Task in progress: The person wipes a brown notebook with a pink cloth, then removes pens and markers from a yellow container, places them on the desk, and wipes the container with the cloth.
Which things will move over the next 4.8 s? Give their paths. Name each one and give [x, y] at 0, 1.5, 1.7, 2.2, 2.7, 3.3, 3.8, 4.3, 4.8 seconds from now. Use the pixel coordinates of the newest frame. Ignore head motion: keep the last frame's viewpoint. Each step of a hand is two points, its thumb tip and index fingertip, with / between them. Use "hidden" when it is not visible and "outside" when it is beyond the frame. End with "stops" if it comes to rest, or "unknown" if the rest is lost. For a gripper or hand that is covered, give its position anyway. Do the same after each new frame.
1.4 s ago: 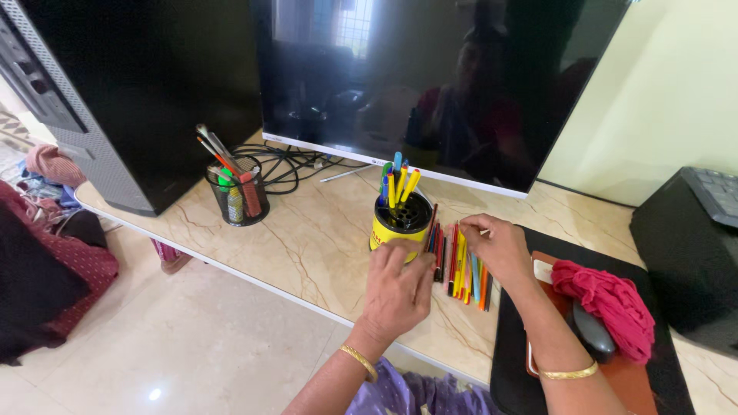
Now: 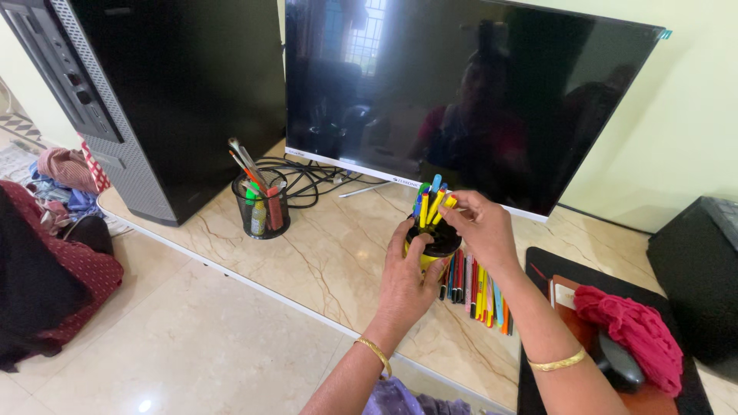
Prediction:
yellow pen: [444, 211] [483, 279] [489, 280] hidden hidden hidden hidden hidden hidden
left hand: [442, 264]/[431, 239] [481, 332]/[485, 315] [473, 321]/[473, 317] [444, 263]/[423, 228] [448, 268]/[425, 242] [447, 272]/[427, 245] [451, 274]/[423, 249] stops
right hand: [444, 207]/[448, 196] [481, 248]/[490, 246] [488, 244]/[493, 240] [429, 221]/[431, 196] [423, 217]/[435, 199] [443, 214]/[450, 196] [444, 212]/[450, 202] [440, 208]/[440, 189] [446, 209]/[440, 196]

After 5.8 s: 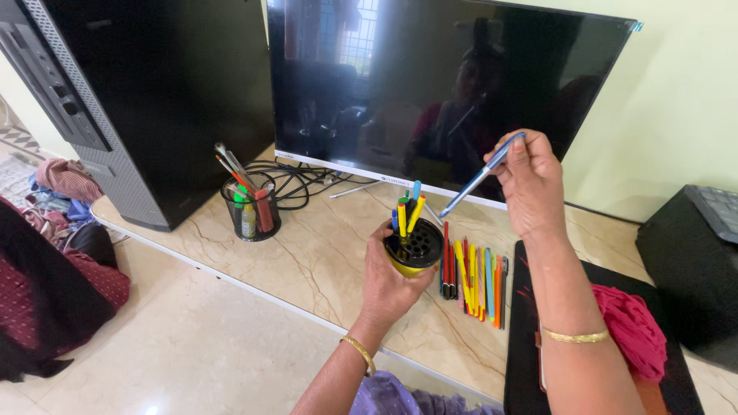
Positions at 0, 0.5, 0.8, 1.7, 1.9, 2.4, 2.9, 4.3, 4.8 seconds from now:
blue and silver pen: [482, 174] [488, 264] [483, 262] [464, 272] stops
yellow pen: [415, 213] [415, 213] [415, 213] [415, 213] [411, 208] [451, 179] [488, 258] hidden [472, 274]
yellow pen: [402, 219] [402, 219] [402, 219] [402, 219] [402, 219] [402, 219] [402, 219] [393, 210] [416, 195]
left hand: [435, 265]/[391, 229] [460, 299]/[454, 267] [479, 337]/[493, 309] [450, 295]/[451, 278] [434, 280]/[418, 243] [434, 277]/[427, 248] [458, 316]/[469, 296] [429, 270]/[411, 238] [427, 271]/[409, 240]
right hand: [514, 140]/[506, 145] [488, 222]/[486, 233] [476, 233]/[480, 242] [444, 221]/[442, 210] [414, 210]/[420, 203] [480, 153]/[475, 154] [490, 219]/[489, 226] [393, 221]/[408, 221] [440, 175]/[442, 182]

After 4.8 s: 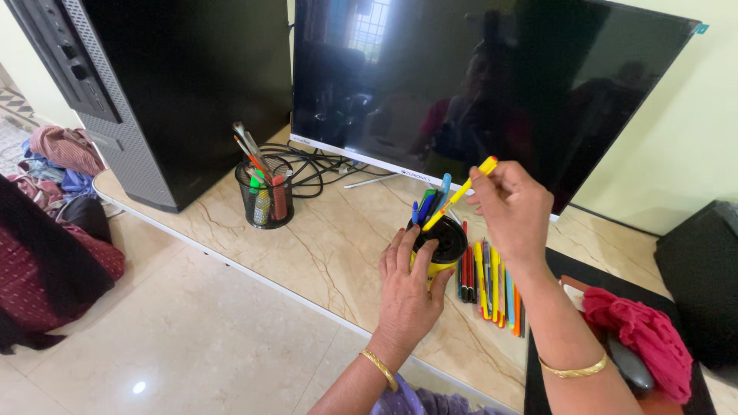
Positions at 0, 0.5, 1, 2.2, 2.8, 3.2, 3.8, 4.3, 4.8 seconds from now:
yellow pen: [460, 194] [517, 238] [490, 274] [492, 287] stops
pair of pens, blue-green and black: [426, 205] [426, 205] [426, 205] [441, 205] [487, 220] [404, 250] [330, 201] [335, 218] [335, 218]
bunch of light blue, green and blue pens: [442, 194] [442, 194] [442, 194] [442, 194] [442, 194] [442, 194] [442, 194] [442, 194] [425, 211]
left hand: [449, 272]/[433, 239] [466, 295]/[476, 273] [483, 326]/[490, 310] [461, 271]/[422, 219] [444, 270]/[402, 219] [390, 282]/[380, 257] [328, 219]/[317, 207] [418, 279]/[400, 224] [424, 260]/[410, 219]
right hand: [475, 173]/[475, 181] [529, 204]/[523, 213] [491, 244]/[492, 251] [439, 203]/[441, 188] [515, 198]/[510, 186] [443, 235]/[435, 218] [461, 230]/[454, 221] [426, 244]/[419, 194] [413, 228]/[411, 210]

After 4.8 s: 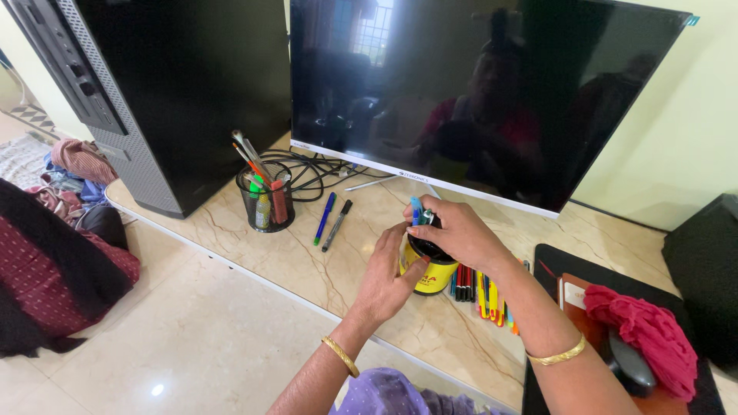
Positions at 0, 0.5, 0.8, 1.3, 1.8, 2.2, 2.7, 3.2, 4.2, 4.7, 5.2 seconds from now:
yellow pen container: [429, 261] [435, 258] [430, 256] [430, 256] [430, 256] [430, 256] [430, 256] [430, 251] [441, 306] [465, 292] [512, 219]
pink cloth: [648, 332] [648, 332] [648, 332] [648, 332] [648, 332] [648, 332] [648, 332] [653, 319] [524, 331] [559, 330] [629, 213]
bunch of light blue, green and blue pens: [420, 214] [443, 190] [436, 183] [326, 205] [335, 207] [320, 203] [323, 218] stops
left hand: [422, 263]/[408, 222] [436, 227]/[425, 194] [419, 212]/[412, 209] [311, 226]/[304, 219] [345, 224]/[315, 216] [332, 223]/[313, 216] [366, 234]/[342, 209] [457, 279]/[402, 215] [456, 329]/[449, 281] [475, 307]/[462, 259] [508, 204]/[528, 204]
right hand: [411, 232]/[409, 214] [432, 193]/[435, 179] [428, 187]/[428, 165] [452, 220]/[446, 206] [457, 222]/[450, 208] [459, 228]/[452, 213] [609, 267]/[606, 249] [629, 338]/[636, 310] [503, 355]/[487, 312] [518, 294]/[517, 261] [580, 206]/[569, 182]

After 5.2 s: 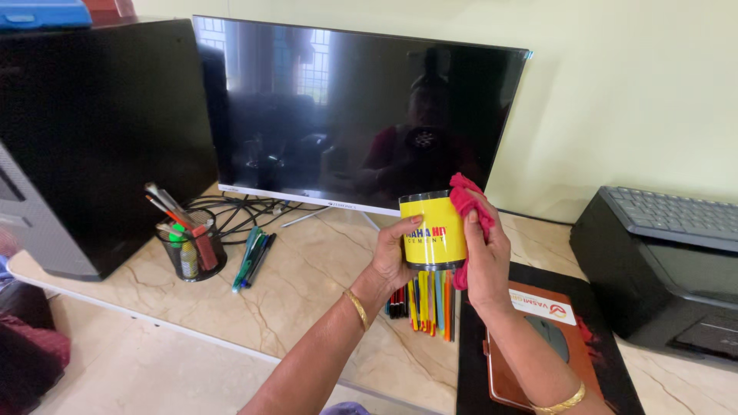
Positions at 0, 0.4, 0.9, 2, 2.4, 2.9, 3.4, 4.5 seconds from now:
yellow pen container: [432, 231] [432, 246] [449, 266] [447, 266] [433, 265] [446, 265] [451, 267] [443, 261]
pink cloth: [469, 217] [454, 212] [484, 232] [487, 229] [462, 231] [486, 233] [482, 236] [472, 226]
left hand: [420, 218]/[440, 215] [431, 228]/[437, 215] [439, 250]/[447, 233] [448, 262]/[455, 243] [451, 262]/[444, 233] [440, 252]/[444, 235] [446, 245]/[449, 235] [436, 239]/[445, 233]
right hand: [472, 213]/[463, 193] [451, 243]/[451, 216] [497, 239]/[485, 222] [491, 241]/[481, 219] [447, 268]/[449, 240] [489, 242]/[483, 222] [490, 236]/[472, 224] [468, 249]/[472, 221]

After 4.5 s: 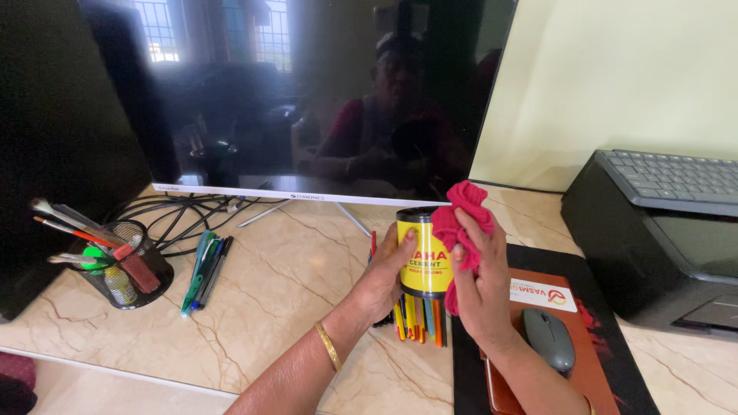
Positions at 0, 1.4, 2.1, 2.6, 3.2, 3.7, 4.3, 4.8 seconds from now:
yellow pen container: [426, 254] [432, 272] [440, 272] [428, 241] [430, 249] [437, 255] [422, 243] [418, 234]
pink cloth: [462, 231] [450, 250] [462, 242] [472, 258] [472, 260] [496, 253] [473, 262] [444, 287]
left hand: [416, 236]/[426, 223] [447, 305]/[443, 225] [449, 306]/[444, 225] [437, 275]/[415, 204] [434, 285]/[420, 210] [434, 290]/[429, 216] [433, 278]/[414, 207] [433, 268]/[406, 198]
right hand: [455, 247]/[458, 211] [455, 285]/[446, 267] [466, 259]/[466, 238] [471, 257]/[474, 242] [461, 255]/[460, 229] [492, 254]/[486, 225] [478, 281]/[465, 250] [461, 299]/[437, 259]

